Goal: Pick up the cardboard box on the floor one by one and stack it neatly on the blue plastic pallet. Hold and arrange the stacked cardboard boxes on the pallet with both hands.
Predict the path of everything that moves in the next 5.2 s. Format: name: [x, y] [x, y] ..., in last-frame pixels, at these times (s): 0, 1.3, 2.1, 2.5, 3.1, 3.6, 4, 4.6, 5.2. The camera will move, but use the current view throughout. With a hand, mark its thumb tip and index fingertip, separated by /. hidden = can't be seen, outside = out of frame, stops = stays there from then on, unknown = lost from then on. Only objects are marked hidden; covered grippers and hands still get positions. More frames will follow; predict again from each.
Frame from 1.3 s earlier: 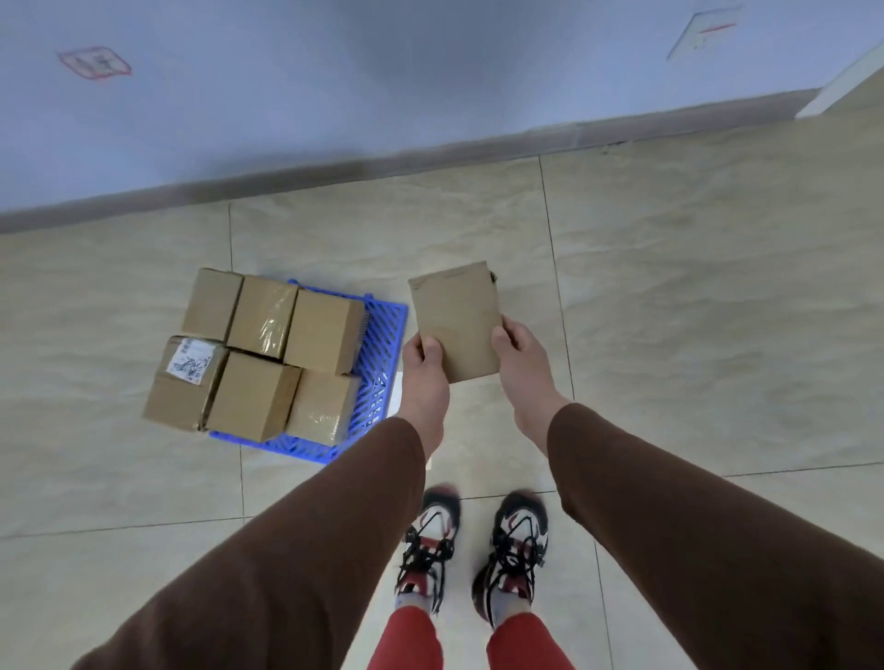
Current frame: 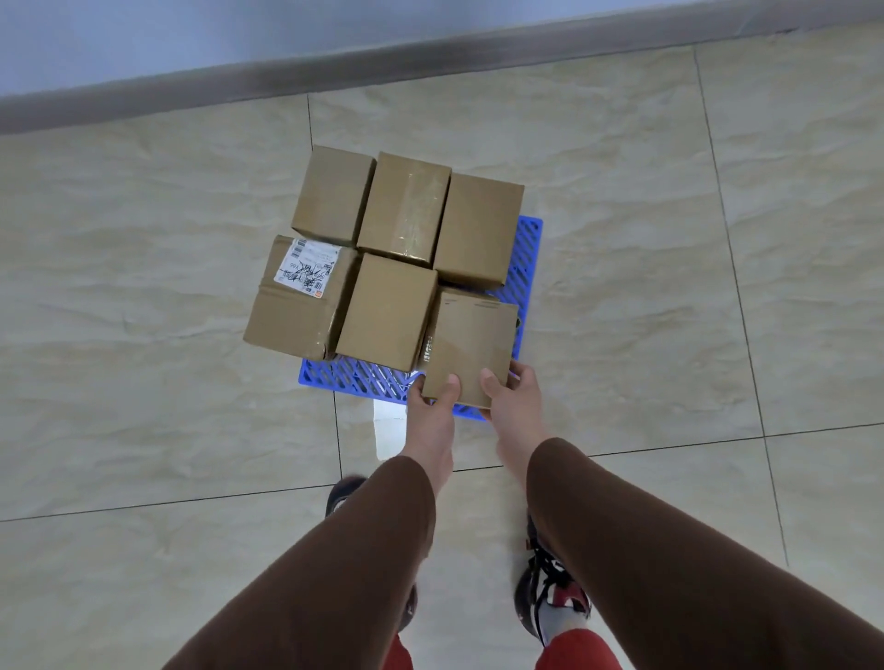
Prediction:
brown cardboard box with small print: [470, 348] [462, 334] [475, 335] [485, 302] [514, 195] [526, 138] [527, 136] [527, 136] [523, 129]
blue plastic pallet: [425, 307] [425, 307] [421, 312] [424, 296] [446, 224] [460, 184] stops
cardboard box with white shipping label: [300, 297] [300, 297] [300, 297] [306, 279] [340, 204] [352, 150] [354, 151] [354, 151] [364, 149]
small plain cardboard box: [333, 195] [333, 195] [333, 195] [335, 178] [349, 101] [359, 47] stops
plain brown cardboard box: [479, 229] [479, 229] [479, 229] [480, 202] [492, 97] [502, 38] stops
left hand: [459, 374]/[435, 374] [374, 389]/[345, 377] [328, 361]/[320, 379] [329, 342]/[350, 353] [367, 275]/[384, 290] [384, 224]/[393, 246] [387, 243]/[393, 265] [298, 150]/[346, 175] [322, 149]/[370, 166]
right hand: [485, 373]/[499, 362] [462, 351]/[495, 357] [450, 388]/[461, 414] [467, 358]/[468, 373] [503, 260]/[504, 279] [521, 201]/[524, 228] [523, 206]/[534, 240] [584, 141]/[558, 164] [565, 122]/[512, 147]

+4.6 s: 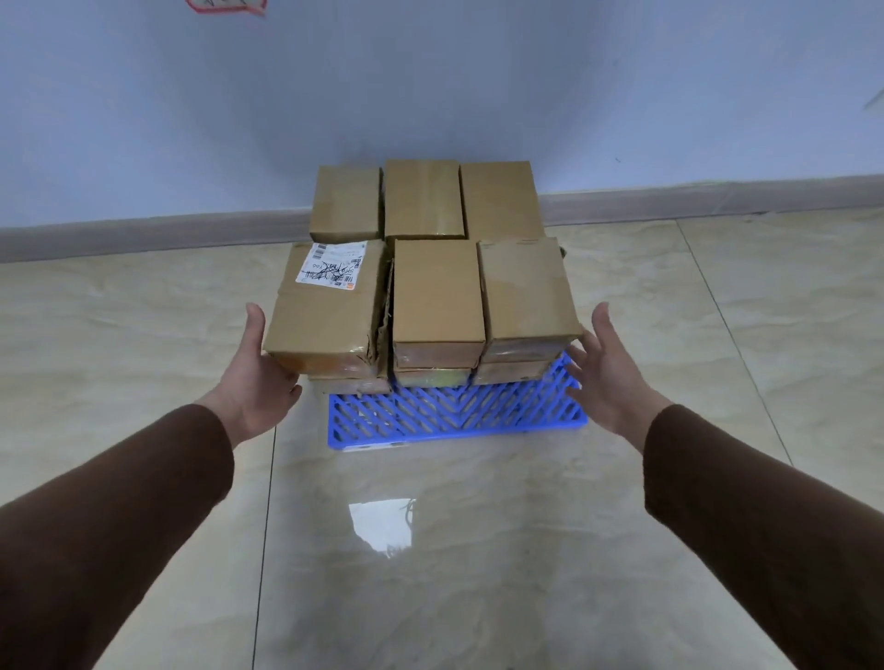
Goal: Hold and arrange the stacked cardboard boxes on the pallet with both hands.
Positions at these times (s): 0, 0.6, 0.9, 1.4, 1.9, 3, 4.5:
left hand: [254, 300]/[316, 327] [285, 299]/[346, 318] [282, 299]/[344, 321] [303, 209]/[334, 250] [328, 213]/[335, 225] [354, 385]/[374, 400] [261, 338]/[292, 341]
right hand: [600, 303]/[565, 323] [576, 282]/[512, 304] [575, 282]/[518, 300] [549, 198]/[538, 220] [524, 196]/[510, 209] [427, 380]/[423, 390] [592, 327]/[571, 336]

